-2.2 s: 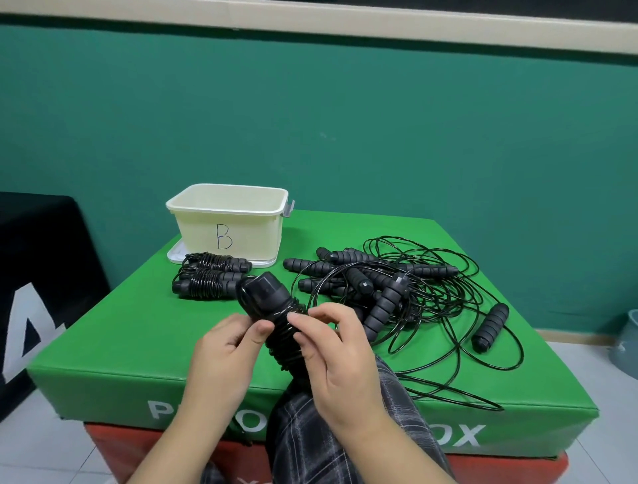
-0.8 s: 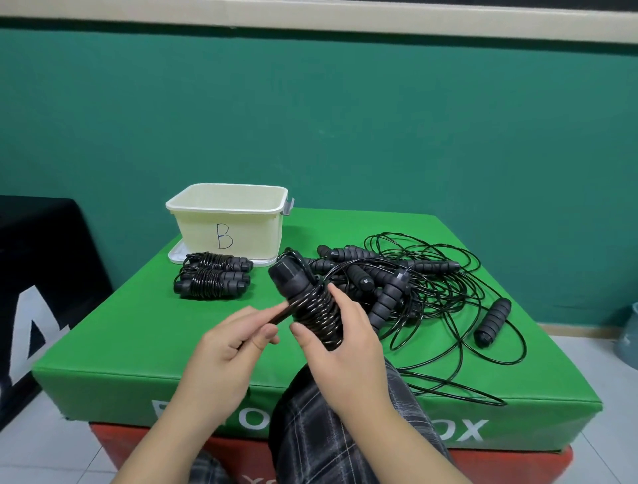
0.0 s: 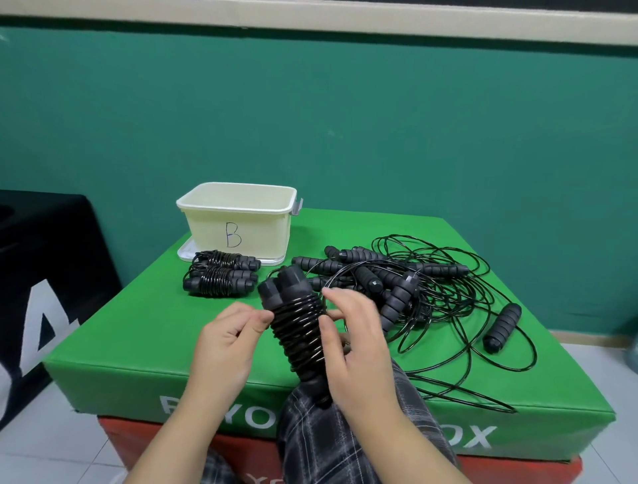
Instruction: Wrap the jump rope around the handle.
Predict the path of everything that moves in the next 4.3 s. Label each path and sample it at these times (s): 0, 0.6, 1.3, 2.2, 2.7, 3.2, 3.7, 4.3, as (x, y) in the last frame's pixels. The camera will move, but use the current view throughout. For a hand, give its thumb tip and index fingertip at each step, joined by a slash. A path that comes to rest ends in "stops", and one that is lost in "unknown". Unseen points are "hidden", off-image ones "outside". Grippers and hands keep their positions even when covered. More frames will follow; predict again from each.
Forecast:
black jump rope with foam handles: (300, 330) (311, 322) (304, 333) (368, 394) (382, 399) (400, 391) (402, 401) (417, 381)
left hand: (276, 308)/(280, 326) (279, 313)/(287, 319) (302, 295)/(292, 271) (407, 372)/(361, 326) (432, 372)/(376, 320) (409, 351)/(383, 306) (408, 351)/(393, 348) (408, 339)/(392, 344)
right hand: (321, 316)/(317, 288) (284, 351)/(324, 290) (304, 351)/(311, 313) (383, 354)/(392, 313) (416, 355)/(406, 323) (427, 349)/(438, 313) (423, 360)/(425, 309) (431, 354)/(436, 319)

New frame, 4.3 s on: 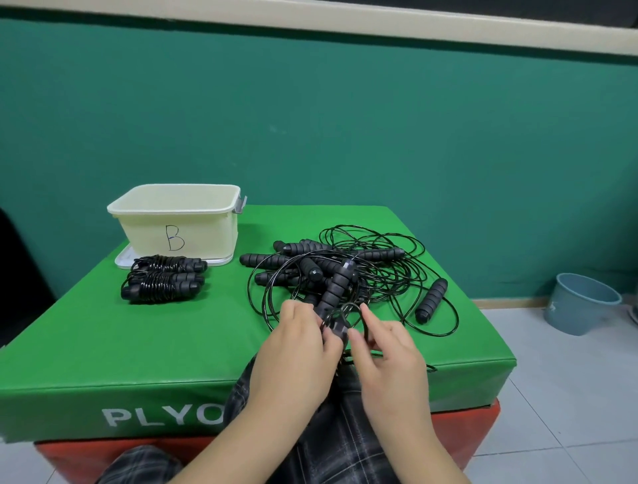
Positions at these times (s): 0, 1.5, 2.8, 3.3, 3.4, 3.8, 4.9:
black jump rope with foam handles: (339, 354) (328, 353) (303, 368) (311, 328) (309, 322) (305, 313) (289, 311)
left hand: (330, 318)/(317, 325) (316, 312)/(308, 302) (289, 328)/(305, 323) (301, 294)/(303, 292) (302, 291)/(301, 293) (280, 298)/(288, 290) (268, 301)/(266, 297)
right hand: (350, 328)/(356, 298) (334, 343)/(338, 308) (322, 340)/(312, 303) (329, 290)/(327, 254) (326, 288)/(336, 246) (280, 338)/(296, 288) (286, 318)/(297, 276)

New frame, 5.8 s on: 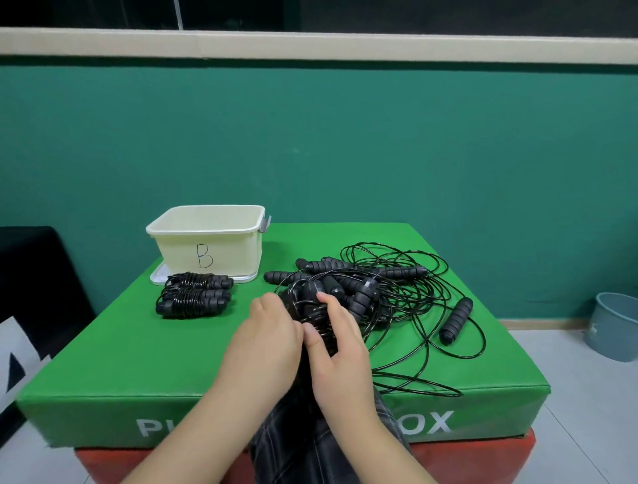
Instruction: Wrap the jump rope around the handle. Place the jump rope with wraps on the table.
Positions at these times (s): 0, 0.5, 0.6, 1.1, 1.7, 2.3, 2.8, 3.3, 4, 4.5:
black jump rope with foam handles: (311, 317) (300, 323) (297, 321) (288, 319) (248, 317) (184, 354) (178, 330) (185, 314) (221, 306) (221, 306)
left hand: (283, 312)/(284, 329) (283, 310)/(267, 333) (294, 311)/(272, 340) (295, 301)/(271, 345) (277, 311)/(240, 344) (165, 332)/(187, 361) (149, 312)/(157, 319) (163, 293)/(176, 309) (301, 299)/(294, 290) (306, 282)/(299, 282)
right hand: (304, 327)/(310, 293) (279, 341)/(311, 286) (280, 333)/(315, 276) (274, 334)/(317, 283) (262, 326)/(295, 293) (270, 328)/(292, 304) (271, 326)/(286, 306) (277, 317)/(291, 301) (323, 307)/(328, 294) (334, 307)/(334, 296)

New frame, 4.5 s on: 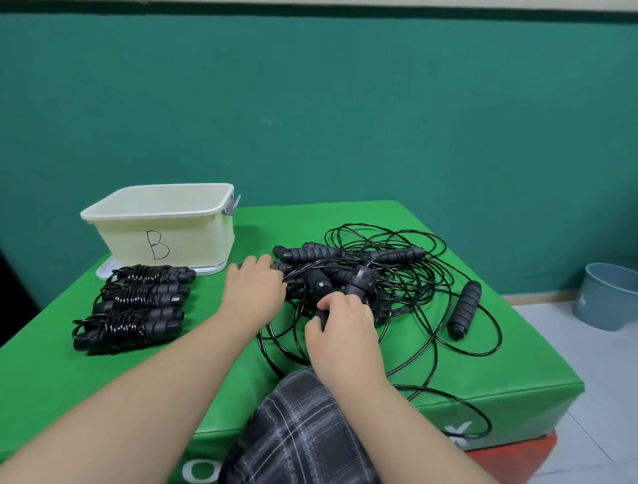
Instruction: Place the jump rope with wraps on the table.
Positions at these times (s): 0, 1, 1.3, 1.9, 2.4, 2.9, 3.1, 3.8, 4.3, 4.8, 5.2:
black jump rope with foam handles: (355, 289) (316, 311) (314, 309) (330, 310) (337, 318) (333, 322) (349, 327) (376, 334) (387, 391) (330, 348) (267, 342)
left hand: (283, 275)/(274, 276) (146, 154)/(163, 146) (86, 164)/(105, 151) (164, 189)/(187, 191) (312, 149)/(300, 191) (182, 32)/(165, 64) outside (238, 96)/(232, 95) (399, 117)/(402, 136) (273, 24)/(295, 62) outside
right hand: (319, 308)/(319, 293) (326, 300)/(316, 289) (326, 290)/(323, 281) (355, 237)/(346, 232) (302, 162)/(293, 166) (394, 155)/(381, 169) (456, 163)/(447, 187) outside outside (318, 97)/(305, 80) (220, 271)/(242, 239)

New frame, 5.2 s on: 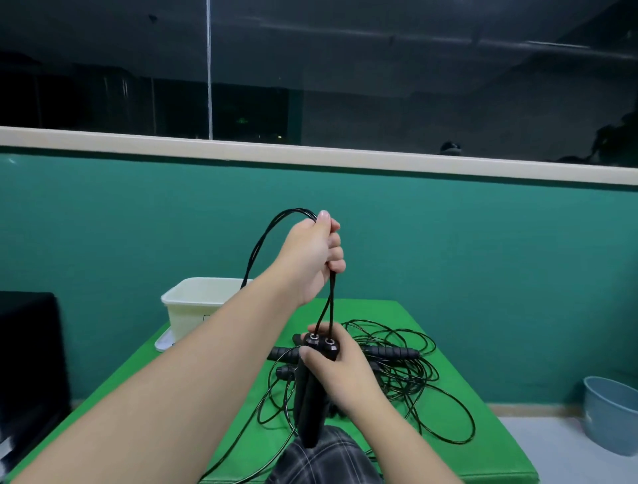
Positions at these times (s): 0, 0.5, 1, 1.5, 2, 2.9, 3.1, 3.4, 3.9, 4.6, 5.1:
black jump rope with foam handles: (313, 389) (324, 395) (317, 389) (322, 391) (332, 393) (336, 390) (333, 392) (313, 400) (302, 401) (345, 385) (349, 386)
left hand: (324, 214)/(334, 228) (322, 282)/(325, 291) (319, 343)/(323, 328) (308, 327)/(312, 330) (319, 318)/(324, 317) (327, 292)/(296, 306) (307, 304)/(277, 315) (300, 318)/(300, 334) (294, 351)/(265, 363) (300, 401)/(301, 413) (319, 438)/(335, 403)
right hand: (296, 351)/(304, 336) (310, 373)/(320, 343) (293, 407)/(311, 367) (302, 429)/(317, 393) (311, 429)/(331, 396) (316, 425)/(330, 402) (316, 428)/(327, 403) (307, 438)/(316, 408) (306, 441)/(309, 411) (321, 405)/(341, 385) (324, 401)/(341, 390)

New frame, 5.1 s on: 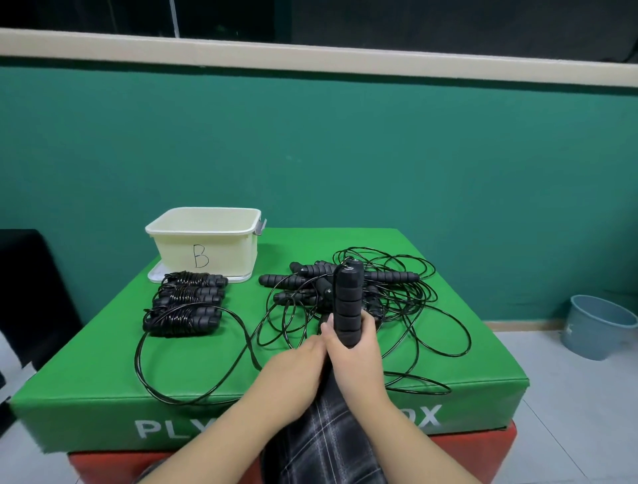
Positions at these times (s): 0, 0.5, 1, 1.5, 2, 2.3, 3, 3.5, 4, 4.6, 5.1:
black jump rope with foam handles: (348, 307) (338, 318) (290, 349) (267, 293) (270, 302) (272, 309) (289, 316) (290, 317) (286, 326) (273, 315) (277, 319)
left hand: (317, 356)/(333, 324) (262, 308)/(288, 297) (280, 246)/(231, 274) (292, 310)/(284, 347) (258, 344)/(251, 364) (263, 333)/(269, 326) (284, 322)/(269, 364) (273, 328)/(285, 320) (278, 331)/(277, 361) (272, 325)/(271, 328) (252, 324)/(260, 341)
right hand: (321, 323)/(339, 312) (333, 344)/(335, 303) (331, 392)/(316, 337) (285, 316)/(301, 296) (270, 333)/(288, 302) (257, 346)/(274, 321) (283, 336)/(315, 318) (296, 332)/(295, 348) (315, 329)/(307, 348) (270, 355)/(299, 310) (289, 344)/(286, 330)

